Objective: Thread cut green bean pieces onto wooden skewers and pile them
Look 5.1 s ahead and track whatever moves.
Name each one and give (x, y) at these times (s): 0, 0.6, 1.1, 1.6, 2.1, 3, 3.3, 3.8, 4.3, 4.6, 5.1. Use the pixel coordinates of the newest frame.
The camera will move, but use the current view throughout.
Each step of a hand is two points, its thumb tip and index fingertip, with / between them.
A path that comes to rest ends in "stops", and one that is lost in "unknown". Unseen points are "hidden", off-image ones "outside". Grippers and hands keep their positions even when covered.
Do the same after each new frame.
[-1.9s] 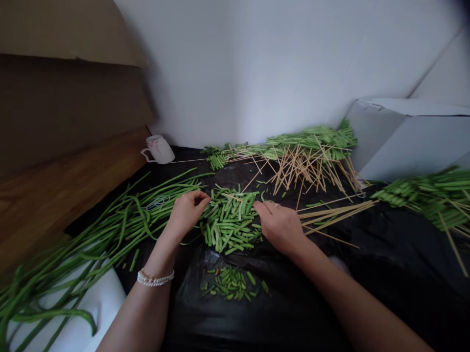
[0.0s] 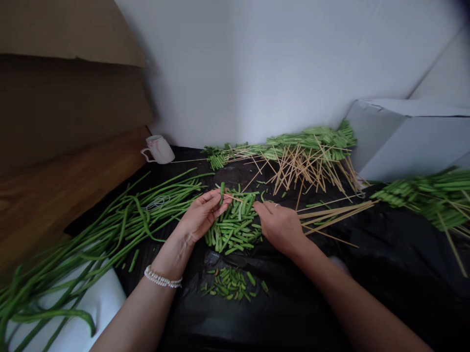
cut green bean piece: (222, 193) (223, 191) (225, 193) (228, 194) (241, 205) hidden hidden hidden hidden hidden hidden
cut green bean piece: hidden hidden hidden hidden hidden hidden hidden (233, 189) (232, 193) (221, 189) (223, 190)
left hand: (223, 197)/(226, 191) (225, 197)/(224, 191) (227, 199)/(227, 192) (230, 200)/(229, 199) (240, 206)/(240, 207) (235, 209)/(233, 212) (237, 213)/(235, 213) (231, 202)/(224, 203) (231, 199)/(230, 198) (223, 193)/(225, 191) (223, 194)/(226, 193)

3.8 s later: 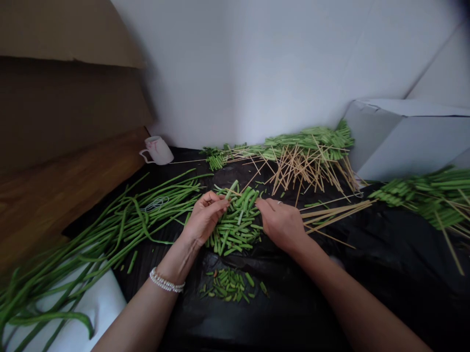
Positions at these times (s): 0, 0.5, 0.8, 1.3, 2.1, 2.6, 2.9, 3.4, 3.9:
cut green bean piece: (231, 190) (230, 193) (219, 189) (221, 191) (224, 192) (225, 193) (226, 193) stops
left hand: (229, 203)/(222, 203) (229, 200)/(229, 199) (221, 193)/(223, 192) (221, 195)/(225, 193) (225, 198)/(228, 197) (225, 199)/(228, 198) (228, 199)/(230, 199) (230, 200)/(231, 200) (233, 203)/(234, 204)
right hand: (264, 208)/(257, 203) (263, 210)/(254, 205) (265, 209)/(256, 205) (263, 210)/(255, 206) (263, 212)/(256, 210) (263, 213)/(257, 214) (264, 214)/(257, 215) (263, 215)/(257, 217) (262, 217)/(256, 219)

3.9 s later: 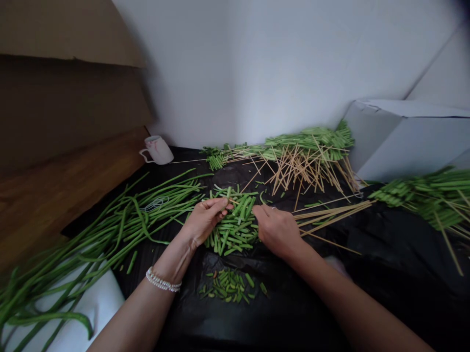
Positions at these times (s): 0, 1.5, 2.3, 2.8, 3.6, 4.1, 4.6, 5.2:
cut green bean piece: (229, 196) (242, 198) hidden hidden hidden hidden hidden hidden
cut green bean piece: hidden hidden (220, 197) (221, 196) (222, 195) (223, 195) (235, 204) (240, 195)
left hand: (233, 203)/(234, 205) (228, 217)/(227, 215) (224, 199)/(222, 194) (222, 198)/(222, 193) (224, 199)/(222, 195) (225, 199)/(223, 198) (233, 204)/(232, 205) (233, 213)/(232, 216)
right hand: (262, 217)/(256, 219) (265, 210)/(258, 208) (262, 212)/(255, 209) (261, 212)/(255, 211) (262, 214)/(255, 212) (261, 214)/(254, 212) (260, 216)/(253, 215) (266, 208)/(260, 206)

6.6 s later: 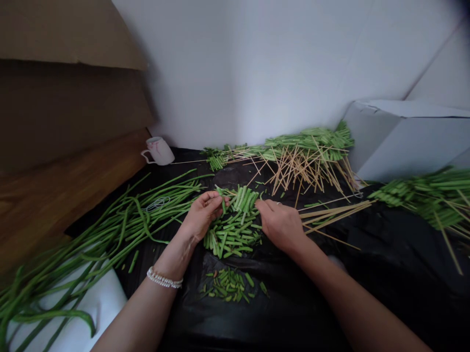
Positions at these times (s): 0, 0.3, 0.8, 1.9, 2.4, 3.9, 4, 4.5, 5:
cut green bean piece: (223, 202) (220, 200) (221, 199) (224, 195) (232, 201) (238, 193) (238, 193) hidden hidden
pale cut green bean piece: hidden hidden hidden hidden hidden (224, 207) (225, 200) (219, 194) (222, 194)
left hand: (224, 198)/(220, 197) (222, 196)/(223, 194) (222, 196)/(224, 193) (224, 198)/(222, 198) (232, 203)/(231, 204) (225, 208)/(226, 208) (224, 204)/(222, 201) (222, 195)/(224, 194) (223, 196)/(225, 195)

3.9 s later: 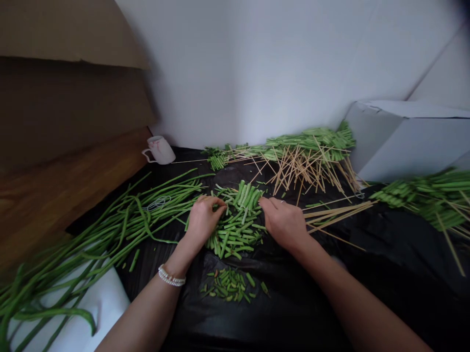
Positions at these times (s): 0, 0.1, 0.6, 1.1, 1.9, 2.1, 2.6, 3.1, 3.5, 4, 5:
wooden skewer with bean pieces: (249, 198) (248, 197) (245, 202) (244, 202) (244, 204) (243, 203) (244, 203) (244, 205) (243, 205) (245, 201) (240, 205)
pale cut green bean piece: (225, 206) (226, 199) (221, 193) (223, 193) (225, 192) (226, 192) (227, 193) (228, 194) (228, 194) (228, 190) (226, 196)
left hand: (226, 207)/(227, 207) (225, 203)/(223, 200) (223, 194)/(225, 193) (225, 195)/(226, 194) (226, 196)/(225, 198) (227, 197)/(227, 200) (228, 198)/(229, 201) (229, 200)/(229, 204) (230, 200)/(230, 204) (229, 197)/(230, 199) (229, 204)/(229, 194)
right hand: (267, 207)/(261, 204) (266, 207)/(261, 205) (262, 212)/(256, 210) (262, 212)/(256, 210) (262, 213)/(255, 211) (262, 213)/(256, 213) (263, 214)/(257, 214) (264, 214)/(256, 213) (263, 214)/(257, 216) (261, 212)/(256, 213) (257, 217)/(252, 214)

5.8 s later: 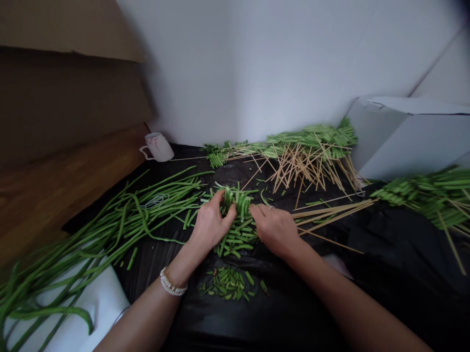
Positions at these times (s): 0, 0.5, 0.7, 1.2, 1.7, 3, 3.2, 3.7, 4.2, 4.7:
wooden skewer with bean pieces: (240, 203) (238, 204) (238, 203) (239, 203) (241, 200) (234, 210) (233, 209) (236, 208) (236, 209) (238, 192)
pale cut green bean piece: (226, 194) (225, 195) (225, 195) (226, 194) (227, 191) (213, 203) (211, 204) (216, 203) (213, 203) (206, 184)
left hand: (232, 206)/(227, 191) (233, 207)/(225, 193) (232, 207)/(225, 193) (232, 206)/(224, 192) (227, 204)/(224, 186) (236, 218)/(233, 209) (234, 219)/(233, 210) (237, 219)/(239, 209) (237, 221)/(237, 212) (219, 192)/(215, 191)
right hand: (257, 216)/(251, 212) (253, 218)/(248, 215) (251, 217)/(247, 214) (252, 217)/(248, 215) (258, 212)/(252, 210) (254, 220)/(246, 222) (254, 222)/(245, 223) (255, 218)/(250, 221) (255, 219)/(249, 222) (270, 202)/(261, 196)

